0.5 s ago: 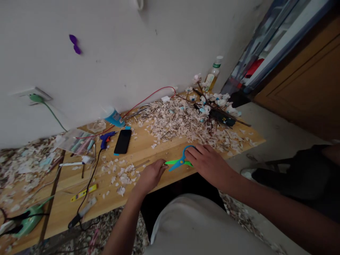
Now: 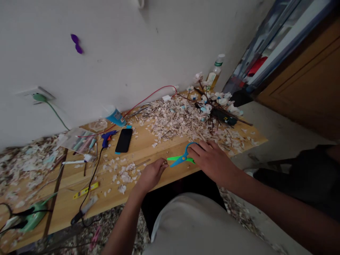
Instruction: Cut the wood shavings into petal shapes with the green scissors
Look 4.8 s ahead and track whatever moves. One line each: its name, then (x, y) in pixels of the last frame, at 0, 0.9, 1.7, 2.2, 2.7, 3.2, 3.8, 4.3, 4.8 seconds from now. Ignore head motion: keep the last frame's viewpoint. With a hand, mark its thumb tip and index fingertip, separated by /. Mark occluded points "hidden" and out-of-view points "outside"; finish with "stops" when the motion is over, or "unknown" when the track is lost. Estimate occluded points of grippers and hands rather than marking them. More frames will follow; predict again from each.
green and blue scissors: (183, 159) (179, 161) (180, 159) (175, 159) (185, 143) (174, 142) (170, 142) (175, 155) (176, 155)
pale wood shaving strip: (165, 163) (168, 165) (167, 164) (172, 166) (169, 153) (163, 155) (161, 151) (160, 155) (161, 160)
left hand: (167, 165)/(167, 166) (171, 168)/(169, 168) (169, 166)/(165, 171) (175, 167)/(172, 171) (173, 153)/(170, 158) (155, 144)/(165, 146) (159, 144)/(166, 147) (162, 155)/(163, 159) (163, 162)/(165, 165)
right hand: (193, 156)/(190, 153) (188, 156)/(185, 156) (188, 155)/(183, 153) (182, 159)/(177, 156) (192, 136)/(188, 140) (170, 151)/(175, 143) (169, 150)/(171, 141) (183, 153)/(176, 149) (184, 150)/(179, 147)

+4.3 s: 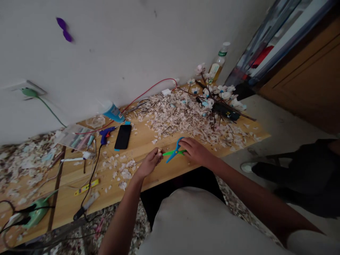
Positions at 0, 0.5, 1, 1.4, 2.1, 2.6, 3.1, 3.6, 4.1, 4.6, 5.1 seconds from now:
green and blue scissors: (176, 152) (177, 152) (174, 155) (179, 151) (182, 152) (180, 159) (178, 157) (178, 159) (178, 166) stops
pale wood shaving strip: (160, 152) (162, 158) (167, 159) (164, 152) (155, 152) (156, 149) (155, 150) (158, 153) (161, 152) (164, 156) (164, 155)
left hand: (162, 152)/(164, 156) (164, 159)/(165, 162) (170, 160)/(167, 165) (167, 154)/(169, 152) (154, 152)/(154, 150) (153, 150)/(152, 147) (152, 151)/(152, 149) (156, 154)/(155, 152) (163, 152)/(162, 148) (168, 157)/(164, 150) (173, 161)/(170, 159)
right hand: (183, 150)/(177, 145) (185, 147)/(180, 143) (181, 151)/(178, 149) (188, 149)/(185, 148) (189, 154)/(186, 152) (186, 166)/(183, 160) (185, 163)/(182, 156) (185, 165)/(182, 158) (180, 176)/(178, 168) (180, 177)/(178, 179) (179, 176)/(178, 180)

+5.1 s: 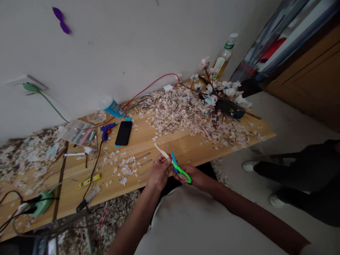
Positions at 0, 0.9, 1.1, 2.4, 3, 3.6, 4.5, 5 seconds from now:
green and blue scissors: (176, 166) (178, 174) (177, 174) (177, 166) (174, 168) (176, 171) (177, 168) (180, 171)
pale wood shaving strip: (164, 153) (171, 163) (171, 163) (163, 155) (164, 160) (166, 162) (167, 160) (172, 162)
left hand: (172, 159)/(170, 157) (178, 172)/(176, 169) (177, 173)/(176, 171) (165, 157)/(164, 157) (170, 162)/(168, 162) (171, 166)/(170, 164) (173, 166)/(172, 164) (177, 166)/(176, 165)
right hand: (178, 174)/(177, 178) (179, 188)/(177, 188) (179, 189)/(176, 188) (174, 174)/(178, 176) (173, 177)/(174, 177) (175, 179)/(176, 177) (177, 177)/(177, 175) (179, 180)/(179, 177)

